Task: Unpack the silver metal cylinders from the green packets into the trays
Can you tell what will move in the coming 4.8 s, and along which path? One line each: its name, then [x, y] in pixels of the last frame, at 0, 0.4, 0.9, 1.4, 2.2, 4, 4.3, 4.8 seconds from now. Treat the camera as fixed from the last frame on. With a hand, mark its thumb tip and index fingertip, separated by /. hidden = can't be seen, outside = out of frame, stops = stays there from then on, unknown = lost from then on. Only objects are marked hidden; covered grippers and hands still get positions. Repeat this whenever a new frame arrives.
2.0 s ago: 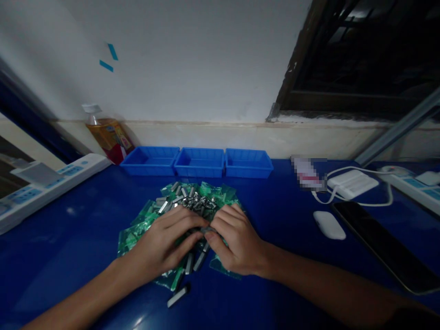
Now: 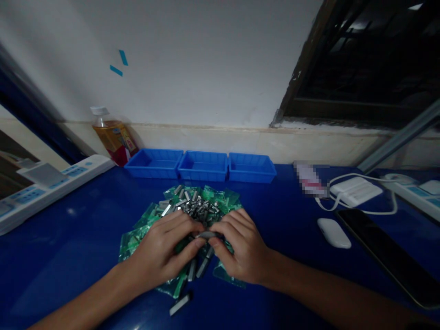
silver metal cylinder: [206, 235] [207, 235] [207, 236] [207, 236] [208, 239] [176, 166] hidden hidden
left hand: [199, 240]/[204, 236] [199, 239]/[206, 233] [199, 243]/[207, 235] [201, 243]/[207, 230] [198, 244]/[209, 236] [177, 167]/[175, 166] [203, 165]/[201, 165] [200, 185]/[203, 180]
right hand: [213, 240]/[213, 239] [210, 245]/[211, 237] [216, 237]/[213, 240] [214, 240]/[213, 239] [214, 239]/[213, 242] [211, 240]/[206, 232] [209, 243]/[206, 234] [212, 241]/[210, 241]

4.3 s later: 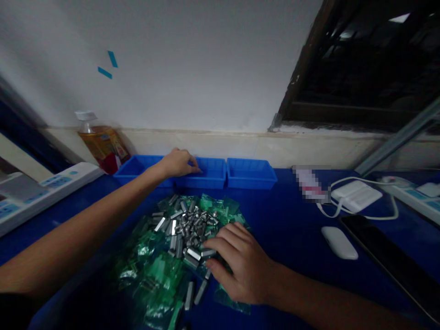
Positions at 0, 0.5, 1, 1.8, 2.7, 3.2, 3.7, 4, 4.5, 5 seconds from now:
silver metal cylinder: [208, 252] [211, 254] [209, 266] [209, 265] [205, 266] [204, 261] [205, 263] [204, 270] stops
left hand: [200, 172]/[198, 172] [197, 195]/[201, 189] [206, 275]/[213, 266] [199, 271]/[210, 266] [197, 270]/[205, 269] [196, 266]/[208, 262] [197, 276]/[207, 264] [196, 274]/[204, 273] [193, 278]/[204, 271] [197, 278]/[211, 263]
right hand: [208, 264]/[204, 253] [212, 260]/[210, 259] [219, 264]/[212, 269] [216, 269]/[211, 266] [211, 278]/[209, 267] [211, 272]/[209, 262] [215, 267]/[210, 264] [211, 277]/[209, 268] [212, 282]/[210, 278] [217, 271]/[212, 273]

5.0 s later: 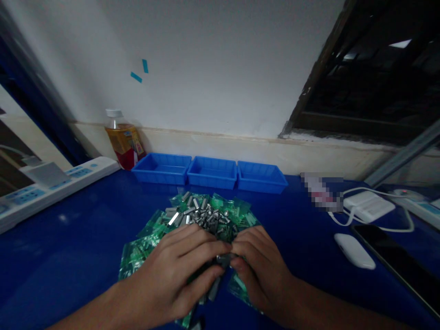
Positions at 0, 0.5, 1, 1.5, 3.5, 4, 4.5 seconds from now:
silver metal cylinder: [224, 258] [217, 242] [207, 171] stops
left hand: [215, 267]/[230, 253] [209, 245]/[210, 244] [167, 215]/[171, 211] [167, 221]/[168, 222] unknown
right hand: [235, 261]/[230, 263] [222, 240]/[220, 234] [205, 172]/[210, 169] [205, 183]/[207, 181] [247, 240]/[245, 236] [246, 236]/[244, 234] [248, 235]/[243, 244]

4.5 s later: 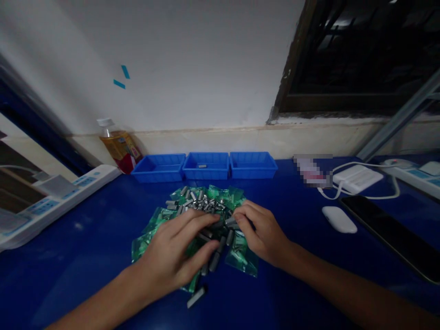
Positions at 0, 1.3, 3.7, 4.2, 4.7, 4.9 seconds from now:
silver metal cylinder: [231, 221] [218, 235] [227, 224] [227, 222] [216, 228] [207, 208]
left hand: [215, 240]/[219, 220] [214, 236]/[220, 238] unknown
right hand: [236, 216]/[234, 224] [226, 241]/[224, 236] [231, 225]/[235, 235] [230, 224]/[231, 230] [218, 230]/[216, 233] [210, 211]/[207, 215]

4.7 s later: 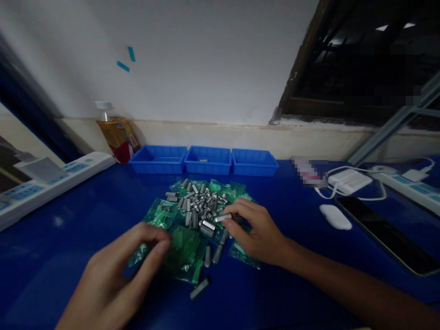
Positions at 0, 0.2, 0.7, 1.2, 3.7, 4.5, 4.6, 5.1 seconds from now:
silver metal cylinder: [223, 217] [215, 197] [213, 201] [219, 196] [169, 191] [217, 202] stops
left hand: [164, 250]/[167, 248] [211, 214]/[211, 196] [209, 201]/[209, 210] [208, 203]/[218, 199] [170, 193]/[169, 194] [209, 207]/[213, 213] [209, 208]/[211, 217] [205, 216]/[215, 209]
right hand: [225, 220]/[222, 223] [218, 200]/[214, 205] [215, 210]/[212, 201] [219, 199]/[222, 210] unknown

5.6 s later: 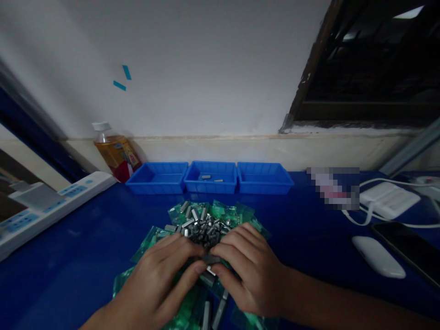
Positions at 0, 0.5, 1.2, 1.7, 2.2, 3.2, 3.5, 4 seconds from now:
silver metal cylinder: [212, 259] [218, 243] [200, 172] hidden hidden [180, 176] stops
silver metal cylinder: hidden hidden hidden [179, 227] [182, 241] [179, 236] [180, 233] [204, 173]
left hand: [201, 260]/[207, 260] [172, 235]/[175, 233] [175, 241]/[188, 239] [173, 232]/[181, 228] [175, 244]/[186, 244] [173, 245]/[180, 233] [171, 238]/[179, 237] [176, 234]/[182, 229]
right hand: [216, 267]/[212, 260] [221, 247]/[218, 245] [202, 173]/[200, 173] [207, 178]/[205, 175] [198, 176]/[198, 175] [184, 237]/[184, 243] [178, 248]/[177, 237] [205, 174]/[208, 173]

